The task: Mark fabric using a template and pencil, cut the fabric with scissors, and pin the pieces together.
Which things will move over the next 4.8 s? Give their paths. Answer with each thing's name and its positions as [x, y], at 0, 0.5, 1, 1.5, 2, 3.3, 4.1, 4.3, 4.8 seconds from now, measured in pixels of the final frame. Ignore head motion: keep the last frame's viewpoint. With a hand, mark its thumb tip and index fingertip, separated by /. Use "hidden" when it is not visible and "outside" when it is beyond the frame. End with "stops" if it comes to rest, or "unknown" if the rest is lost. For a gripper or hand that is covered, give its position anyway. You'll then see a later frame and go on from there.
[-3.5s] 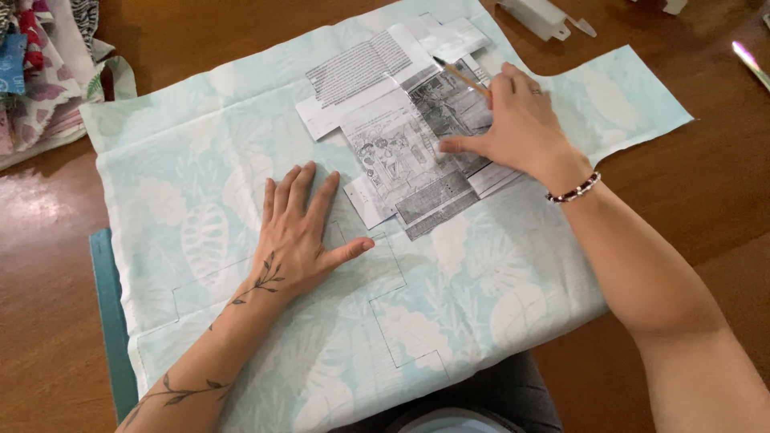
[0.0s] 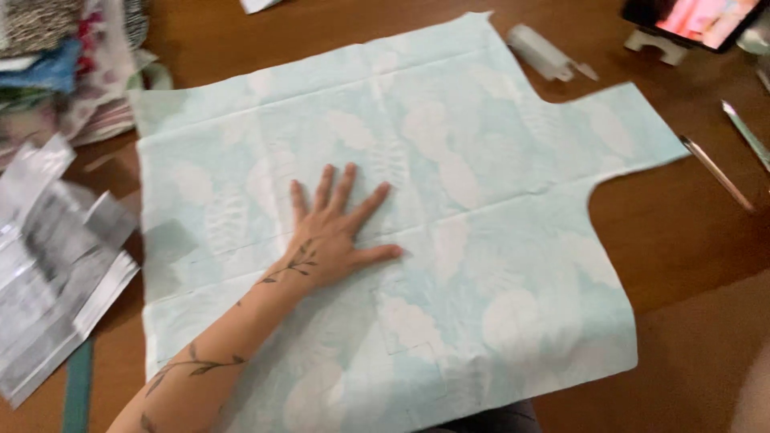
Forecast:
light blue leaf-print fabric: [379, 216] [398, 242] [380, 250] [380, 322] [383, 339] [383, 355] [384, 352] [384, 351] [387, 340]
metal scissors: [750, 137] [651, 393] outside outside outside outside outside outside outside
left hand: [400, 255]/[386, 189] [418, 252]/[404, 200] outside outside outside outside outside outside outside

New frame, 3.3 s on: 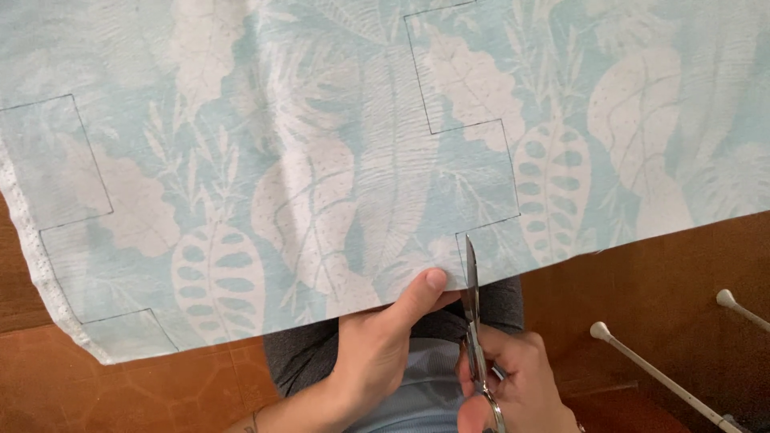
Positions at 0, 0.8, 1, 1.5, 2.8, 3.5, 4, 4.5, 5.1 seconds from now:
light blue leaf-print fabric: [379, 108] [383, 104] [384, 103] [393, 85] [399, 84] [398, 83] [398, 83] [402, 83] [403, 80]
metal scissors: [475, 337] [527, 329] [531, 317] [545, 316] [532, 312] [531, 286] [528, 287] [526, 286] [531, 273]
left hand: [435, 276]/[407, 234] [435, 273]/[423, 241] [436, 273]/[433, 248] [489, 279]/[496, 263] [501, 258]/[483, 230] [497, 257]/[475, 237] [496, 259]/[474, 232] [497, 256]/[466, 225] [502, 271]/[475, 237]
right hand: [483, 419]/[475, 391] [544, 409]/[489, 386] [550, 396]/[509, 385] [573, 397]/[531, 391] [535, 391]/[540, 390] [543, 373]/[533, 363] [523, 373]/[534, 363] [507, 368]/[533, 368] [541, 353]/[531, 345]

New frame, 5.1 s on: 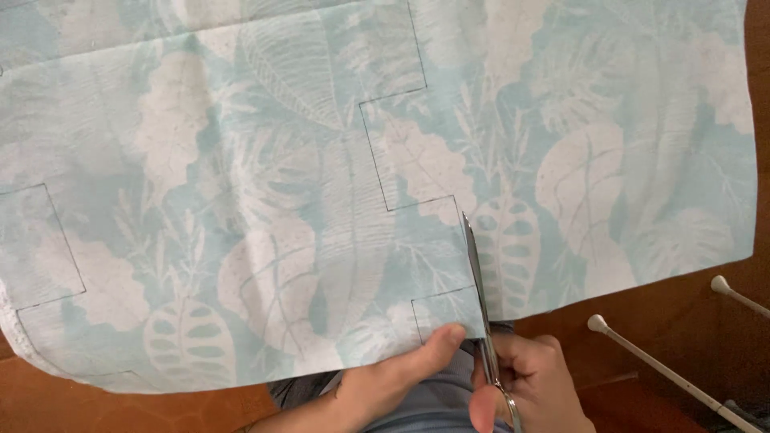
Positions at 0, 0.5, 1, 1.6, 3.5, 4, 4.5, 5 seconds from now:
light blue leaf-print fabric: [361, 144] [357, 140] [361, 135] [359, 67] [347, 27] [351, 27] outside outside
metal scissors: [486, 325] [481, 315] [482, 311] [476, 294] [449, 215] [446, 194] [445, 169] [448, 175]
left hand: [455, 328]/[435, 286] [449, 330]/[427, 282] [450, 327]/[435, 287] [405, 310]/[314, 282] [500, 313]/[507, 282] [400, 155]/[400, 134] [371, 286]/[379, 208] [352, 35]/outside
right hand: [486, 413]/[488, 392] [470, 401]/[483, 385] [457, 390]/[489, 391] [469, 366]/[502, 374] [461, 283]/[450, 281] [434, 261]/[445, 261] [446, 235]/[451, 241] [427, 237]/[451, 245]

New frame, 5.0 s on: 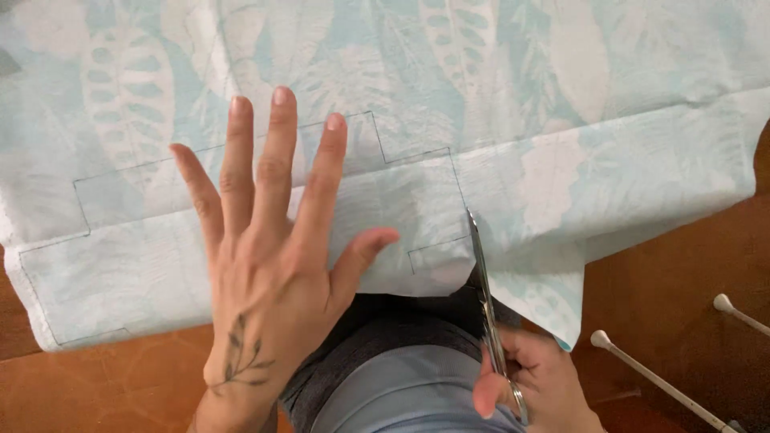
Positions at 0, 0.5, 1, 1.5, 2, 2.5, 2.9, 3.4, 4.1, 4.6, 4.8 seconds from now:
light blue leaf-print fabric: [391, 138] [396, 123] [401, 98] [386, 88] [378, 83] [380, 83] [378, 81] [378, 61] [378, 65] [360, 52] [341, 31]
metal scissors: [490, 313] [487, 320] [485, 316] [479, 285] [481, 284] [479, 277] [479, 280] [470, 247] [472, 245] [521, 236] [511, 212]
left hand: [403, 231]/[339, 121] [412, 227]/[341, 112] [412, 230]/[341, 111] [412, 236]/[338, 114] [410, 232]/[337, 111] [410, 232]/[337, 111] [410, 230]/[339, 110] [411, 229]/[340, 111] [410, 230]/[341, 114] [347, 211]/[352, 133] [353, 202]/[364, 148]
right hand: [473, 386]/[499, 389] [475, 390]/[499, 393] [462, 394]/[495, 391] [480, 371]/[483, 359] [447, 362]/[484, 359] [461, 352]/[493, 364] [446, 344]/[475, 372] [467, 316]/[474, 322] [455, 311]/[483, 327] [556, 287]/[562, 290] [532, 261]/[560, 268]

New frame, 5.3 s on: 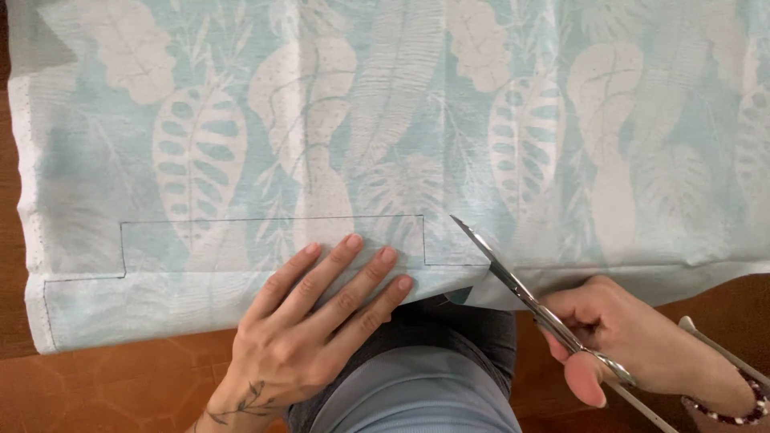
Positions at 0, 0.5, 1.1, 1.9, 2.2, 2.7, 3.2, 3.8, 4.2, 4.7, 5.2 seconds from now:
light blue leaf-print fabric: [415, 162] [411, 160] [379, 145] [337, 112] [338, 111] [331, 118] [323, 120] [317, 122] [309, 131] [306, 134] [296, 140]
metal scissors: [532, 303] [538, 298] [537, 268] [537, 246] [539, 246] [546, 237] [547, 230] [513, 227] [504, 226] [503, 222] [496, 221]
left hand: [388, 299]/[410, 274] [382, 286]/[397, 274] [379, 316]/[371, 283] [356, 286]/[354, 267] [358, 283]/[354, 263] [352, 282]/[351, 265] [346, 281]/[348, 264] [340, 291]/[340, 266] [331, 298]/[335, 271] [319, 299]/[316, 280] [294, 296]/[294, 283]
right hand: [546, 365]/[574, 356] [553, 377]/[598, 384] [606, 331]/[608, 302] [593, 308]/[621, 253] [592, 325]/[620, 256] [605, 315]/[624, 229] [604, 301]/[622, 214] [592, 320]/[588, 211] [569, 302]/[578, 209] [563, 290]/[579, 201] [582, 315]/[576, 202]

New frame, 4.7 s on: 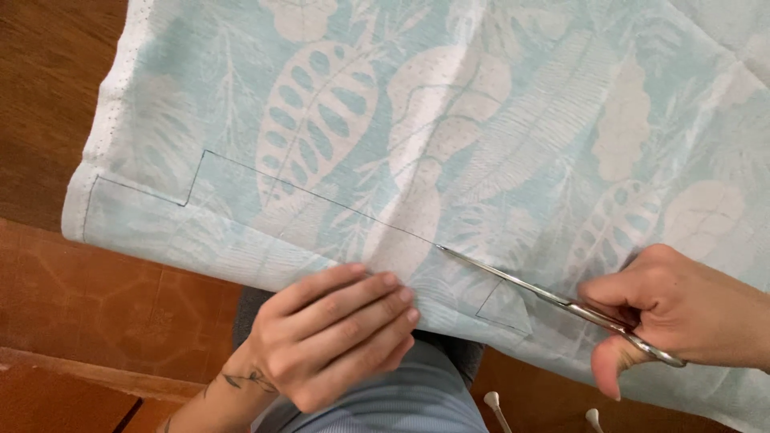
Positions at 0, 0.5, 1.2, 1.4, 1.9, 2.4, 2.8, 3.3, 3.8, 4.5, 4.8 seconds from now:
light blue leaf-print fabric: [481, 174] [472, 178] [452, 167] [450, 165] [441, 165] [433, 169] [414, 174] [395, 171] [390, 175] [368, 166] [352, 159]
metal scissors: [556, 301] [554, 299] [565, 291] [530, 282] [519, 281] [518, 280] [501, 270] [472, 265] [477, 261] [423, 243] [418, 237]
left hand: [414, 338]/[415, 316] [392, 326]/[392, 311] [376, 315]/[376, 302] [377, 318]/[376, 304] [366, 323]/[368, 309] [332, 322]/[323, 256] [299, 311]/[293, 258] [286, 317]/[286, 263] [287, 328]/[282, 267] [259, 345]/[257, 280] [252, 348]/[250, 285]
right hand: [590, 391]/[643, 320] [605, 426]/[645, 322] [623, 396]/[642, 309] [568, 399]/[612, 296] [553, 371]/[598, 305] [539, 369]/[602, 295] [536, 391]/[576, 308] [494, 356]/[553, 291] [492, 353]/[556, 289] [437, 354]/[497, 275] [431, 341]/[490, 277]

